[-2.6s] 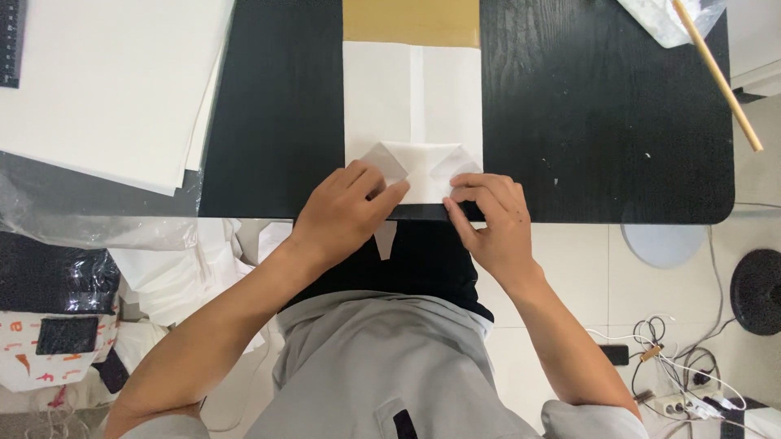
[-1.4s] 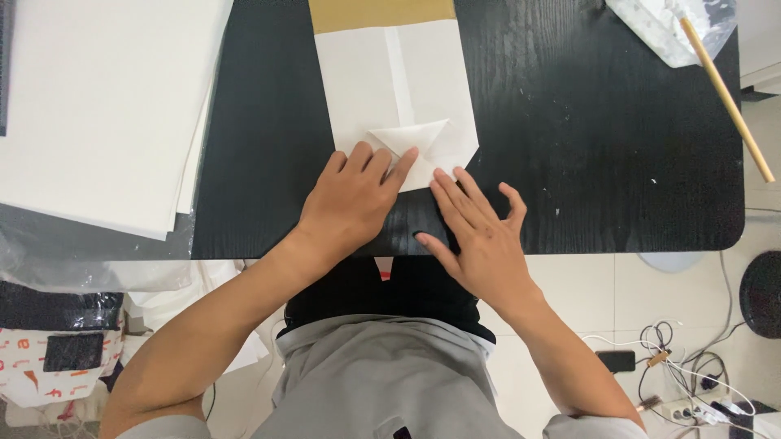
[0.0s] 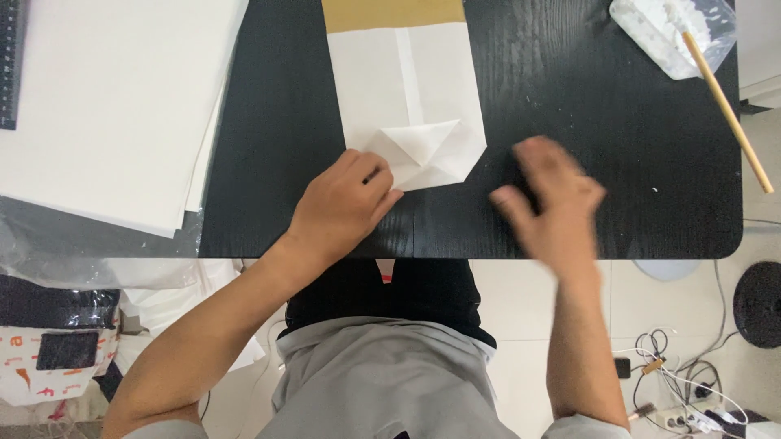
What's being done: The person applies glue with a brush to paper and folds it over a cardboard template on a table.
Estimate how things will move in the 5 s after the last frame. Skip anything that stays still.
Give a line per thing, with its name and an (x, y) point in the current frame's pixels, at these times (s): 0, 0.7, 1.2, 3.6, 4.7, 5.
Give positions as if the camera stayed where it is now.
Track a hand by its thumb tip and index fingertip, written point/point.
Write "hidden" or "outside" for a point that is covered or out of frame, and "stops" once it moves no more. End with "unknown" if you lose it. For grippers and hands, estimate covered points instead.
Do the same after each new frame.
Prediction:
white folded paper bag: (406, 106) (415, 88) (412, 81) (417, 78) (422, 82) (425, 83)
tan cardboard template: (393, 13) outside outside outside outside outside
wooden glue brush: (724, 104) (760, 27) outside hidden (769, 11) (655, 139)
left hand: (395, 188)/(382, 187) (385, 179)/(392, 175) (387, 171)/(389, 167) (391, 170)/(395, 163) (389, 175)/(403, 166) (389, 176)/(407, 163)
right hand: (497, 190)/(517, 149) (775, 15)/(750, 40) outside (759, 20)/(745, 36) outside/(764, 75) (675, 140)/(672, 143)

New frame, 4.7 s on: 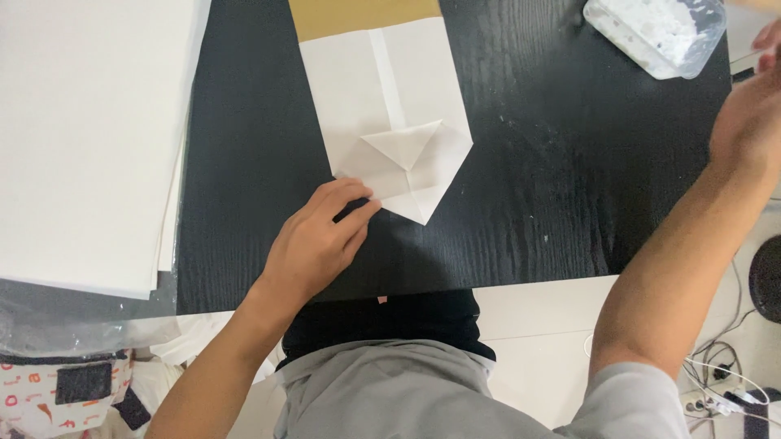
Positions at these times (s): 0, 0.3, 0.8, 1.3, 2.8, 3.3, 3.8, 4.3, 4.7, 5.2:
tan cardboard template: (366, 15) (335, 30) hidden hidden hidden hidden hidden hidden hidden hidden
wooden glue brush: (759, 5) (641, 159) (599, 218) (603, 224) (601, 243) (605, 240) (597, 248) (594, 255) stops
right hand: outside/(759, 71) (662, 154)/(660, 155) (590, 213)/(583, 208) (590, 218)/(583, 212) (579, 235)/(575, 228) (586, 228)/(583, 224) (572, 234)/(559, 234) (563, 240)/(548, 238) (562, 244)/(547, 239) (568, 240)/(552, 235)

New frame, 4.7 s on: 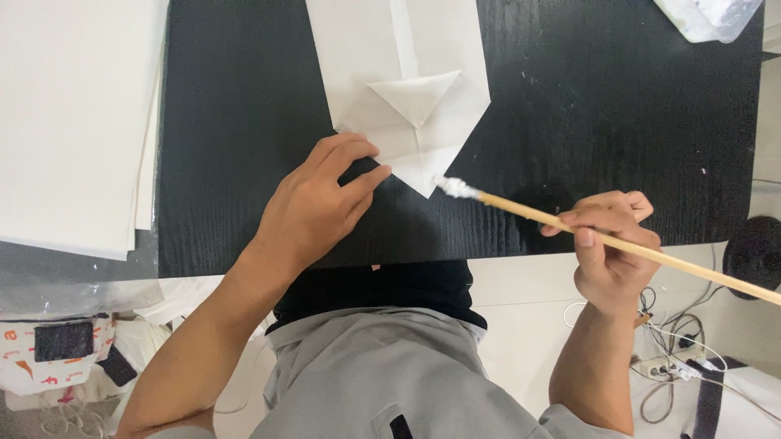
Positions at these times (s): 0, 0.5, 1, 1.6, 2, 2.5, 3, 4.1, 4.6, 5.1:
wooden glue brush: (613, 241) (613, 239) (556, 224) (550, 235) (568, 249) (547, 244) (577, 263) (581, 265) (612, 253) (599, 263)
right hand: (580, 224)/(562, 217) (587, 220)/(568, 213) (531, 205)/(517, 196) (527, 215)/(515, 205) (545, 230)/(532, 228) (521, 223)/(509, 219) (542, 239)/(530, 234) (534, 232)/(521, 226) (604, 240)/(589, 230) (574, 240)/(558, 236)

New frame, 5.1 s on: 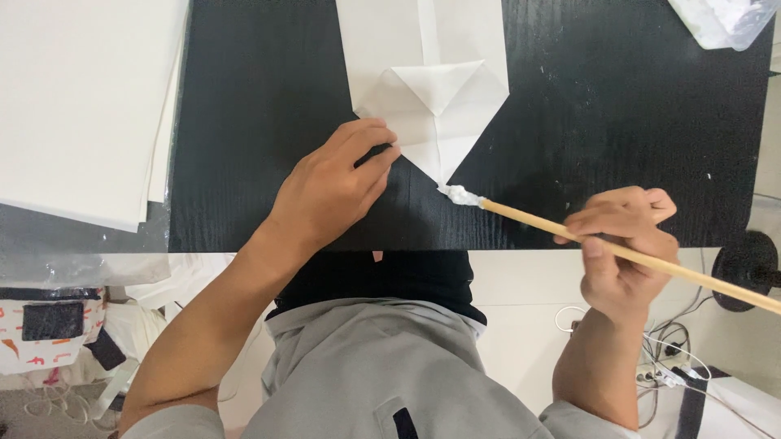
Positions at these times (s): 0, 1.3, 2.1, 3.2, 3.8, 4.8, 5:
white folded paper bag: (426, 65) (440, 51) (440, 51) (429, 98) (427, 118) (400, 84) (398, 83)
wooden glue brush: (622, 251) outside (774, 87) outside stops
left hand: (381, 160)/(391, 151) (404, 193)/(358, 191) (420, 247)/(418, 236) (423, 253)/(434, 170) (413, 208)/(414, 183) (409, 177)/(423, 145) (407, 178)/(423, 144)
right hand: (589, 233)/(572, 230) outside (701, 113)/(761, 95) (439, 257)/(464, 160) (455, 202)/(467, 179) (403, 234)/(415, 176) (410, 228)/(430, 170)

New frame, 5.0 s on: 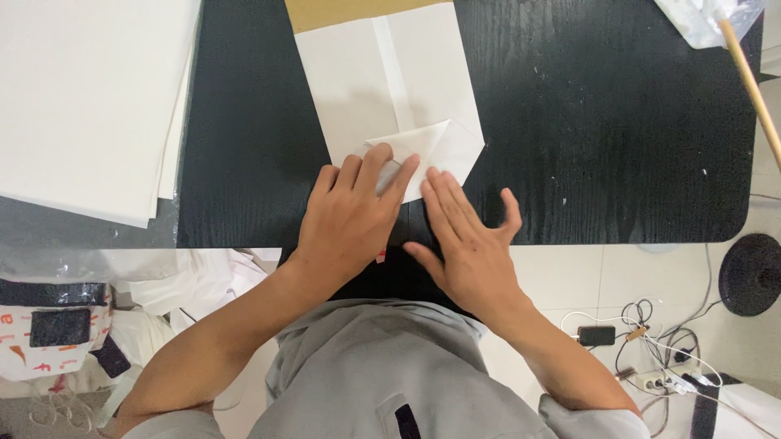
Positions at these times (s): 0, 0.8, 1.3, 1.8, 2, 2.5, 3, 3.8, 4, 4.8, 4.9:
white folded paper bag: (390, 105) (388, 104) (386, 104) (394, 95) (396, 95) (395, 98) (393, 96) (400, 147) (406, 168) (413, 147) (411, 143)
tan cardboard template: (366, 10) (361, 4) (358, 4) outside outside outside outside (384, 25) (397, 46) (392, 22) (393, 16)
left hand: (401, 193)/(416, 161) (395, 203)/(405, 171) (388, 227)/(388, 201) (416, 194)/(415, 157) (406, 175)/(413, 142) (401, 175)/(413, 148) (406, 147)/(402, 124) (389, 245)/(394, 232) (384, 250)/(393, 253) (388, 229)/(393, 230) (389, 228)/(391, 231)
right hand: (406, 242)/(424, 185) (398, 233)/(414, 170) (408, 225)/(416, 169) (446, 228)/(461, 179) (454, 216)/(469, 170) (456, 201)/(472, 152) (427, 152)/(428, 111) (428, 249)/(432, 233) (434, 246)/(441, 251) (470, 207)/(476, 231) (467, 207)/(473, 232)

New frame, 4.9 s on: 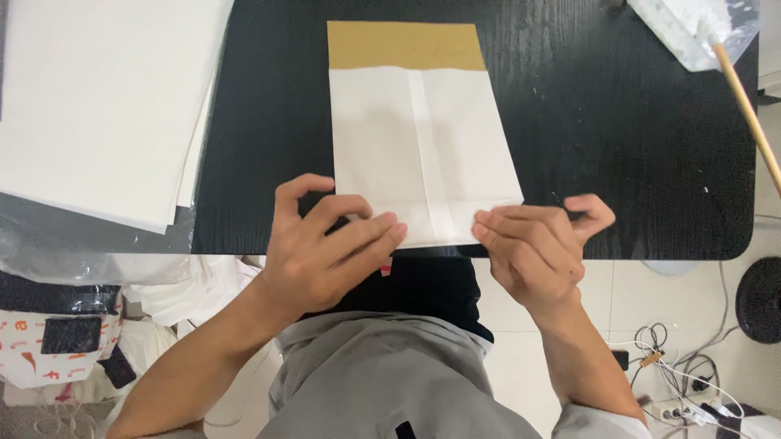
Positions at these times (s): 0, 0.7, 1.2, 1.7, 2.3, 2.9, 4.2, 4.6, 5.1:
white folded paper bag: (421, 156) (400, 119) (399, 114) (406, 109) (410, 109) (413, 109) (412, 110) stops
tan cardboard template: (406, 45) (391, 27) (384, 26) (372, 23) (392, 19) (387, 21) (370, 28) (374, 26) (395, 27)
wooden glue brush: (747, 107) (747, 107) (747, 107) (747, 107) (747, 107) (735, 74) (598, 169) (644, 154) (771, 106)
left hand: (400, 234)/(401, 237) (388, 185)/(388, 171) (374, 168)/(391, 156) (381, 172)/(416, 154) (394, 186)/(424, 174) (398, 187)/(425, 174) (395, 184)/(426, 175) (389, 184)/(426, 171) (393, 182)/(431, 164)
right hand: (473, 216)/(478, 241) (447, 210)/(459, 178) (449, 204)/(449, 182) (482, 197)/(483, 175) (723, 129)/(778, 115) outside/(764, 117) (607, 179)/(589, 179) (704, 175)/(687, 175) outside

